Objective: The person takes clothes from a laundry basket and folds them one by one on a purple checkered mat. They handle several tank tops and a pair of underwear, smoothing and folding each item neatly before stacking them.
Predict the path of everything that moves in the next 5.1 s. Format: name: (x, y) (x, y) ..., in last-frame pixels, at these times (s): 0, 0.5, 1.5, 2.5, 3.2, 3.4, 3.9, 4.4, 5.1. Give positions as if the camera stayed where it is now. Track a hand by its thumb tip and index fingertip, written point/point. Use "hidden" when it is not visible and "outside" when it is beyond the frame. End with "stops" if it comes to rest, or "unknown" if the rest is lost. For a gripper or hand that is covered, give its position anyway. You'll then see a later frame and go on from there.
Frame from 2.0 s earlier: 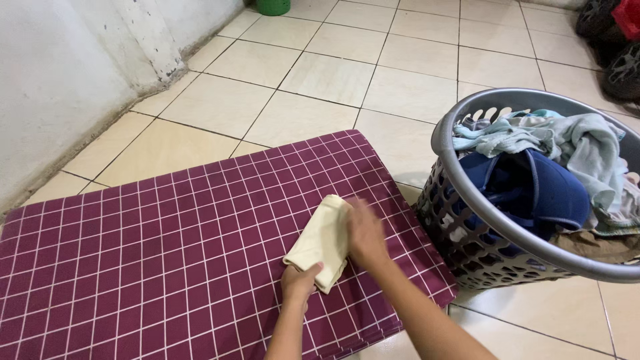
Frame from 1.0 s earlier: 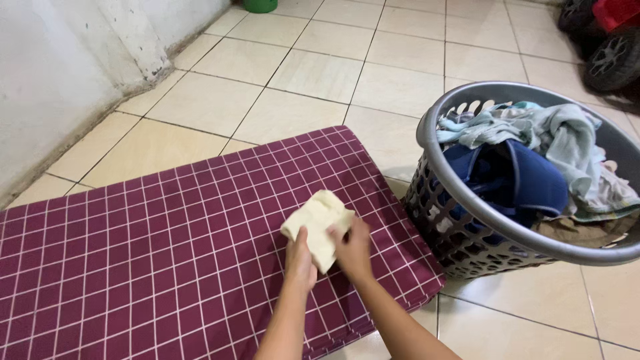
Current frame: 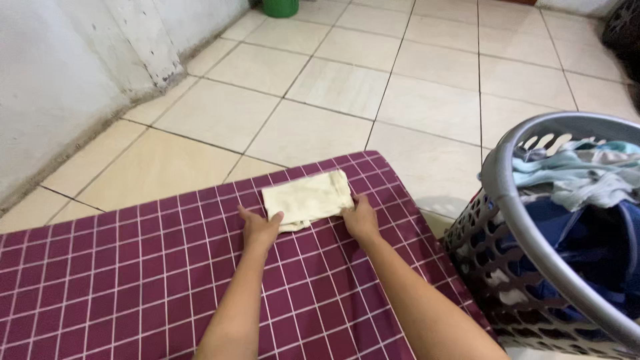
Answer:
cream folded garment: (306, 199) (301, 214) stops
pale blue dotted tank top: outside outside outside outside (394, 315) (380, 293) (286, 297) (331, 257) (344, 244)
left hand: (279, 214)/(232, 205) (310, 214)/(301, 195) (431, 221)/(385, 182) outside/(615, 167) (368, 190)/(351, 169) (339, 177)/(329, 165) (330, 155)/(322, 140) (161, 136)/(160, 123) (232, 138)/(203, 114)
right hand: (344, 209)/(357, 195) (307, 210)/(308, 185) (465, 179)/(468, 158) outside (407, 162)/(395, 174) (394, 177)/(384, 174) (344, 204)/(342, 151) (435, 160)/(441, 153) (569, 107)/(565, 144)

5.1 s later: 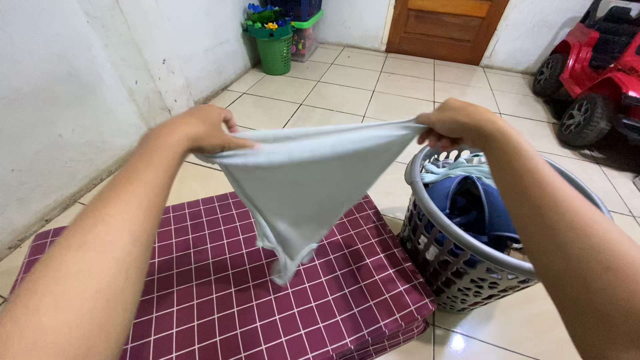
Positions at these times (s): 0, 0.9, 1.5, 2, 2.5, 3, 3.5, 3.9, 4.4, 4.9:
pale blue dotted tank top: (300, 185) (302, 174) (321, 180) (328, 154) (333, 177) (300, 168) (301, 246) (301, 294) (300, 286) (310, 287)
left hand: (244, 144)/(227, 133) (221, 120)/(226, 118) (307, 182)/(292, 161) (243, 132)/(246, 135) (219, 144)/(212, 134) (200, 109)/(200, 108) (202, 266)/(198, 271) outside (236, 303)/(234, 311) (315, 219)/(313, 216)
right hand: (417, 123)/(419, 142) (391, 138)/(385, 143) (358, 73)/(355, 84) (400, 96)/(403, 92) (432, 94)/(437, 100) (396, 97)/(394, 98) (403, 230)/(399, 232) (403, 315)/(399, 317) (366, 270)/(367, 273) (328, 251)/(327, 246)

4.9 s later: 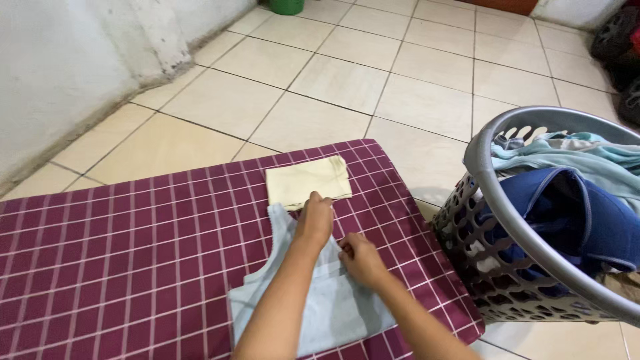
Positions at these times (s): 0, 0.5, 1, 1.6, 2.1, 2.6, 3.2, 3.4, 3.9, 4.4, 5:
pale blue dotted tank top: (320, 295) (317, 299) (319, 295) (305, 291) (306, 267) (301, 250) (308, 250) (312, 255) (317, 256) (330, 258) (315, 244)
left hand: (330, 210)/(327, 205) (311, 208)/(312, 207) (311, 207)/(299, 212) (243, 305)/(236, 294) (229, 244)/(228, 248) (318, 257)/(311, 232) (255, 292)/(238, 298) (254, 290)/(251, 302) (266, 223)/(257, 217) (336, 211)/(329, 202) (265, 234)/(263, 217)
right hand: (343, 250)/(342, 244) (340, 260)/(342, 253) (349, 254)/(347, 251) (368, 272)/(371, 267) (376, 217)/(376, 208) (318, 248)/(320, 221) (275, 315)/(269, 285) (264, 313)/(257, 293) (276, 296)/(281, 284) (356, 279)/(372, 263) (353, 302)/(357, 272)

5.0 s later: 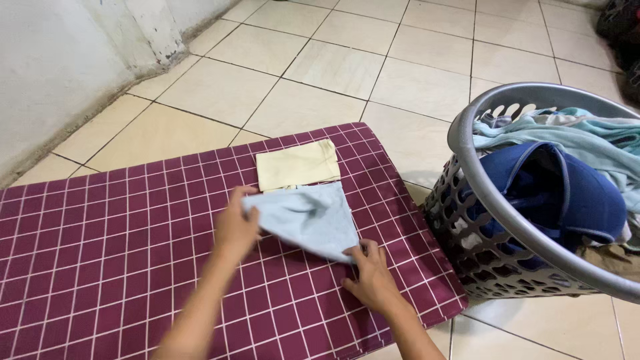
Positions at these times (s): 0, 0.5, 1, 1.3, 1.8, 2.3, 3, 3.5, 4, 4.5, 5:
pale blue dotted tank top: (308, 220) (304, 200) (301, 191) (290, 252) (348, 222) (318, 160) (308, 260) (322, 255) (334, 250) (349, 263) (351, 256)
left hand: (259, 210)/(257, 194) (216, 185)/(212, 183) (209, 178)/(210, 175) (262, 153)/(274, 145) (325, 225)/(311, 206) (222, 167)/(216, 166) (244, 317)/(247, 311) (255, 232)/(257, 243) (293, 205)/(283, 193) (355, 197)/(345, 192) (346, 243)/(334, 216)
right hand: (346, 275)/(350, 247) (381, 188)/(379, 186) (392, 170)/(391, 167) (335, 207)/(332, 197) (350, 157)/(354, 158) (392, 130)/(393, 128) (356, 302)/(354, 274) (261, 299)/(257, 281) (319, 283)/(322, 271) (376, 291)/(402, 276) (386, 299)/(407, 276)

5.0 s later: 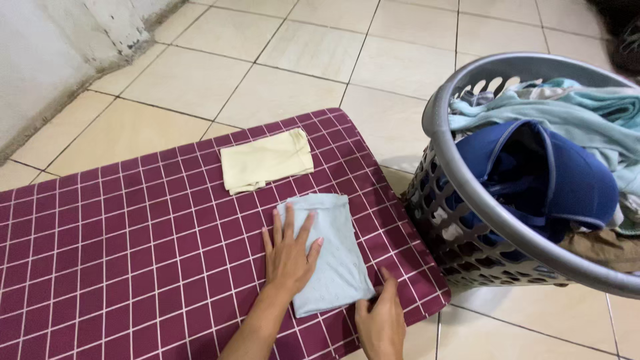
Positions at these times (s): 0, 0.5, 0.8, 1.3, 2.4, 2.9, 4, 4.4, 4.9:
pale blue dotted tank top: (327, 255) (319, 250) (305, 247) (266, 247) (269, 146) (266, 163) stops
light aqua tank top: (565, 122) (565, 122) (565, 122) (565, 122) (565, 122) (565, 122) (565, 122) (508, 121) (539, 115)
left hand: (321, 241)/(308, 213) (316, 280)/(297, 270) (282, 271)/(302, 269) (234, 247)/(243, 242) (244, 153)/(244, 150) (251, 156)/(225, 138) (415, 111)/(385, 85) (534, 159)/(521, 131) (605, 142)/(583, 95)
right hand: (365, 298)/(386, 272) (340, 268)/(356, 260) (316, 266)/(314, 264) (319, 221)/(305, 224) (310, 142)/(313, 144) (281, 142)/(283, 120) (425, 79)/(433, 63) (559, 127)/(583, 111) (615, 63)/(623, 79)

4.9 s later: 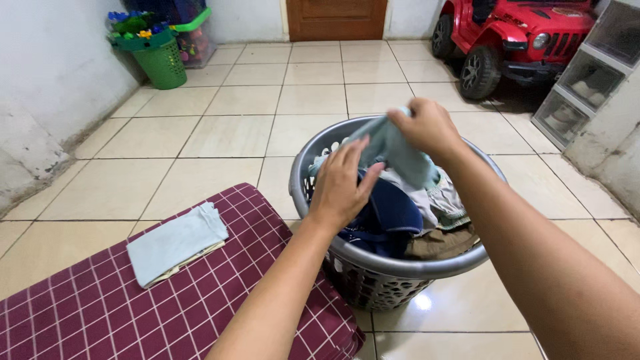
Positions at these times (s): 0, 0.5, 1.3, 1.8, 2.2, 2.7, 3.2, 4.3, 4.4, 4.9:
light aqua tank top: (392, 148) (269, 161) (210, 209) (188, 295) (273, 263) (299, 275) (327, 275) (214, 247) (218, 252) (220, 279)
left hand: (383, 169)/(366, 141) (235, 138)/(229, 142) (102, 213)/(113, 205) (147, 221)/(156, 226) (206, 253)/(210, 254) (213, 263)/(229, 268) (245, 274)/(270, 271) (68, 263)/(79, 262) (99, 247)/(108, 246) (183, 228)/(191, 235)
right hand: (390, 114)/(405, 120) (250, 105)/(253, 100) (204, 219)/(206, 228) (169, 236)/(152, 241) (215, 271)/(211, 260) (267, 259)/(255, 249) (233, 253)/(220, 248) (269, 219)/(277, 216) (272, 222)/(285, 208) (319, 225)/(337, 217)

